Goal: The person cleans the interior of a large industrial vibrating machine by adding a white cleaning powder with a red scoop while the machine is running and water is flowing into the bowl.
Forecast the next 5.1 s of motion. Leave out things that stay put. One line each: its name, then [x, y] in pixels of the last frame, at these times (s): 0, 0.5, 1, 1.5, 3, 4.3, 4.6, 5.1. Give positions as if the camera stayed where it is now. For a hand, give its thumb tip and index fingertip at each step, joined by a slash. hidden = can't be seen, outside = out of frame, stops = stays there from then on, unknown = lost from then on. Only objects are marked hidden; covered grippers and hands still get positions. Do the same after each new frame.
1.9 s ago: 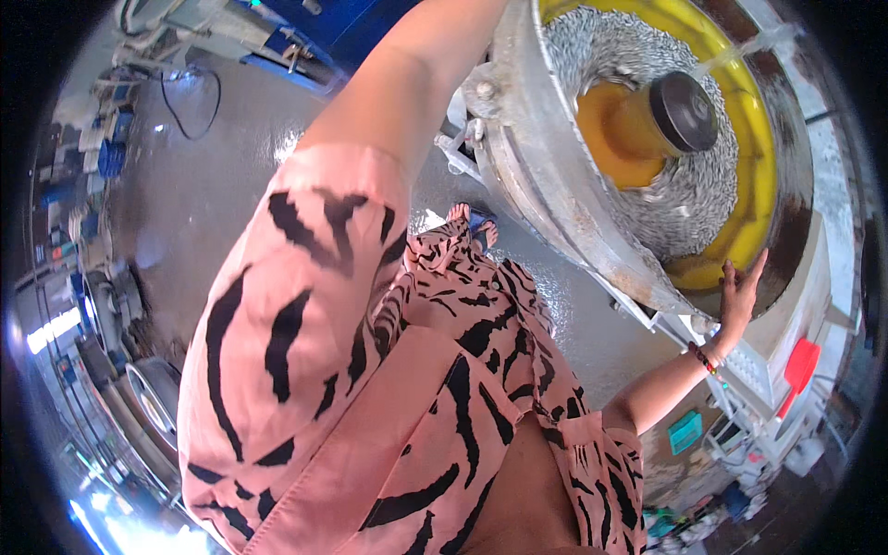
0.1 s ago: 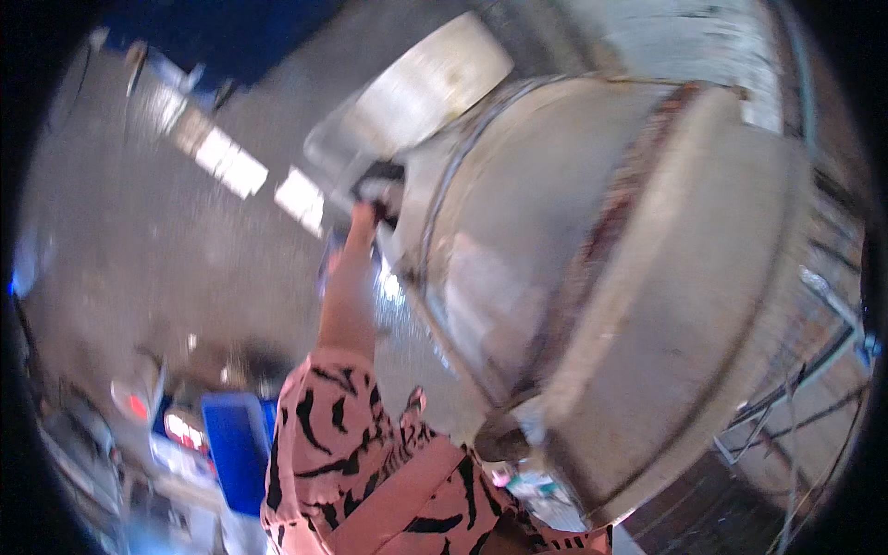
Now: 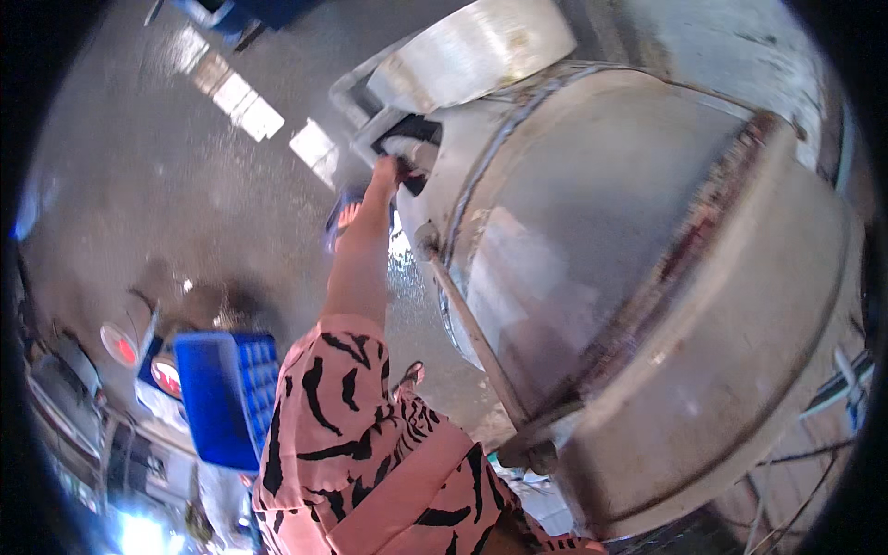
red plastic scoop: [665, 455] [665, 455] [665, 455] [665, 455] [665, 455] [738, 347] [733, 262] [689, 239]
left hand: [400, 168]/[402, 165] [399, 157]/[405, 157] [359, 146]/[365, 153] [371, 134]/[374, 147] unknown
right hand: [626, 494]/[638, 481] [637, 490]/[640, 480] [614, 495]/[613, 482] [601, 494]/[609, 485] [647, 477]/[647, 479] [738, 386]/[733, 385] [752, 288]/[748, 291] [722, 299]/[722, 284]

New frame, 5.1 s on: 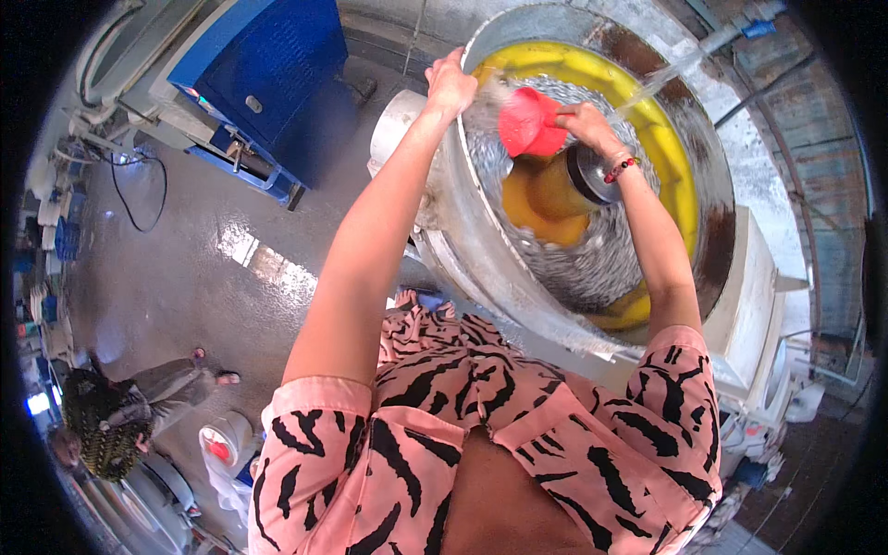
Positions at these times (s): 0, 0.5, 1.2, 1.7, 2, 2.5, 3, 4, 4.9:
red plastic scoop: [530, 123] [662, 265] [621, 130] [666, 138] [701, 191] [699, 176] [636, 127] [624, 110] [641, 118]
left hand: [468, 78]/[463, 49] [454, 77]/[450, 47] [461, 86]/[458, 52] [458, 79]/[456, 50] [458, 71]/[449, 48] [448, 71]/[444, 46] [462, 84]/[458, 53] [464, 78]/[461, 50] [457, 85]/[453, 54]
right hand: [559, 121]/[565, 119] [673, 237]/[679, 231] [659, 140]/[653, 140] [690, 167]/[684, 168] [727, 208]/[722, 209] [712, 188]/[718, 186] [671, 133]/[666, 135] [654, 129]/[657, 118] [667, 128]/[664, 130]

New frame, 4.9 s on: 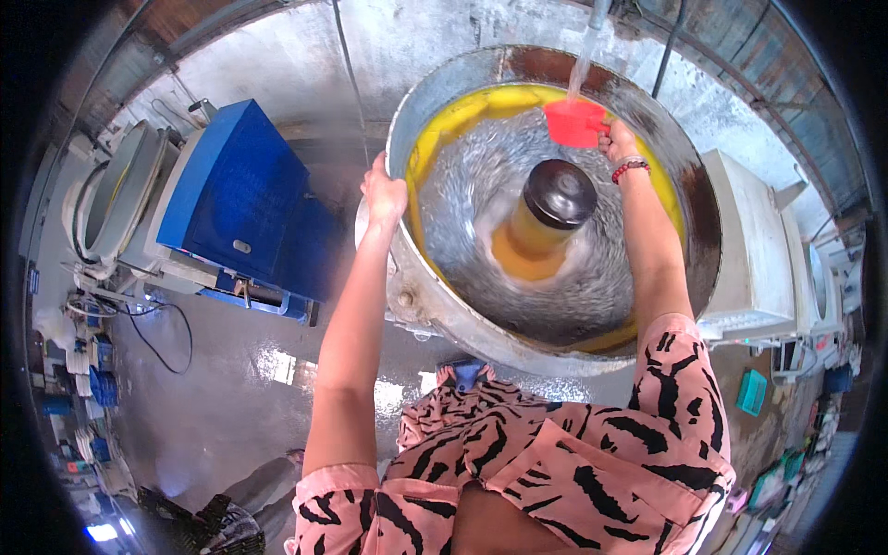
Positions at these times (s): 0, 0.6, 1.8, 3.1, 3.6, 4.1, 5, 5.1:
red plastic scoop: [574, 123] [595, 134] [686, 224] [704, 235] [706, 238] [678, 205] [721, 276] [721, 277]
left hand: [395, 182]/[380, 154] [400, 175]/[392, 148] outside unknown
right hand: [601, 121]/[599, 124] [633, 144]/[630, 148] [687, 286]/[693, 281] [673, 272]/[675, 278] [675, 268]/[679, 266] [638, 252]/[640, 247] [715, 321]/[722, 306] [714, 321]/[722, 307]

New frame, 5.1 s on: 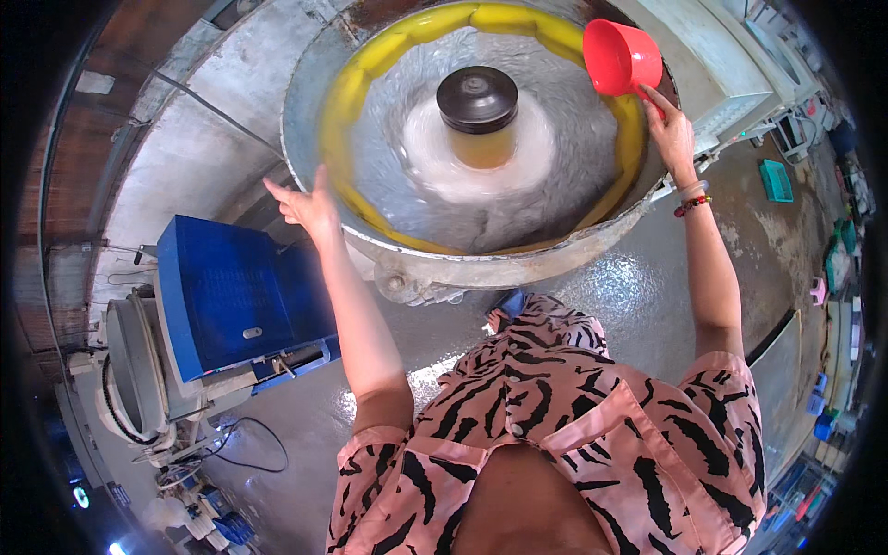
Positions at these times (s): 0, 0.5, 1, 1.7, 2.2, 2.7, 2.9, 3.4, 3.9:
red plastic scoop: [622, 58] [598, 50] [586, 50] [591, 50] stops
left hand: [328, 168]/[265, 186] [305, 186]/[243, 195] [301, 189]/[269, 189] [300, 182]/[270, 192] [300, 177]/[264, 190] [290, 181]/[260, 196] [290, 192]/[258, 200] [294, 190]/[262, 195] [298, 189]/[259, 194]
right hand: [648, 102]/[646, 85] [626, 100]/[623, 84] [617, 94]/[609, 83] [622, 84]/[616, 71] [619, 84]/[613, 71] [615, 86]/[611, 74] stops

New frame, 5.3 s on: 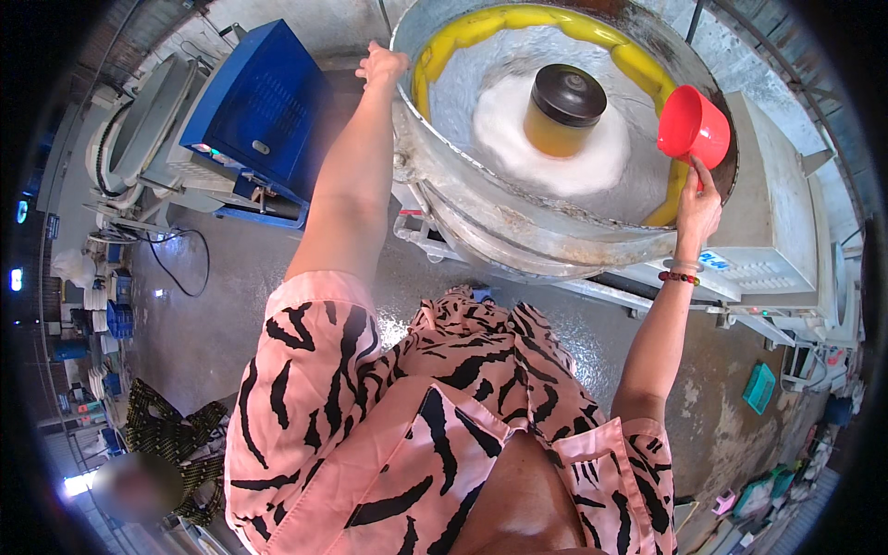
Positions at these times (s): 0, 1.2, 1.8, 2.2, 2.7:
red plastic scoop: [694, 128] [696, 128] [700, 130] [699, 132] [679, 161]
left hand: [407, 64]/[374, 46] [405, 62]/[368, 45] [404, 64]/[364, 44] [401, 64]/[364, 44] [390, 58]/[364, 47]

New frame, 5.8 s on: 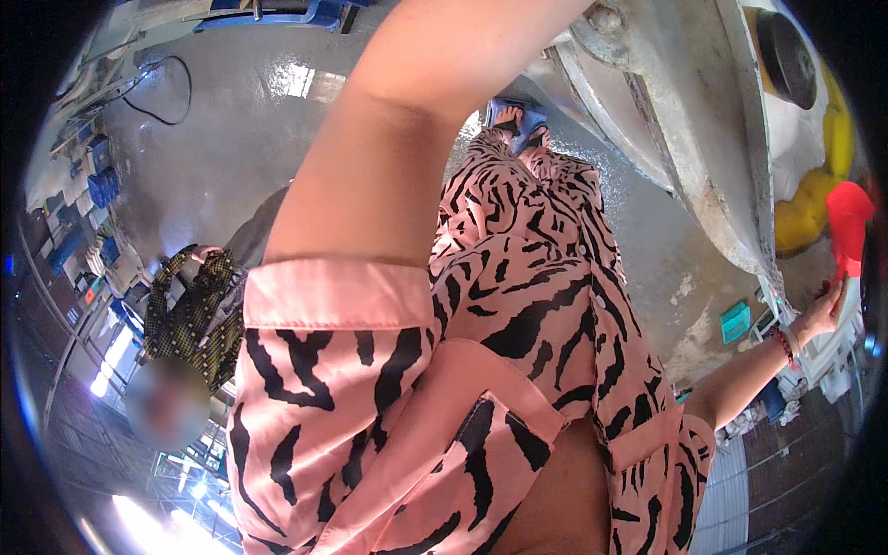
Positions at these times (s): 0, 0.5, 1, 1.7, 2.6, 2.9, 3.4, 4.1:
red plastic scoop: [849, 219] [843, 227] [850, 224] [843, 233] [842, 243] [844, 242] [848, 240] [853, 236]
red valve handle: [485, 29] [485, 29] [485, 29] [485, 29] [500, 17] [495, 22] [504, 34] [504, 38]
right hand: [839, 282]/[843, 275] [828, 274]/[835, 265] [833, 279]/[837, 267] [831, 290]/[835, 279] [830, 306]/[832, 298] [830, 343]/[835, 335] [847, 310]/[853, 301] [839, 295]/[843, 285]

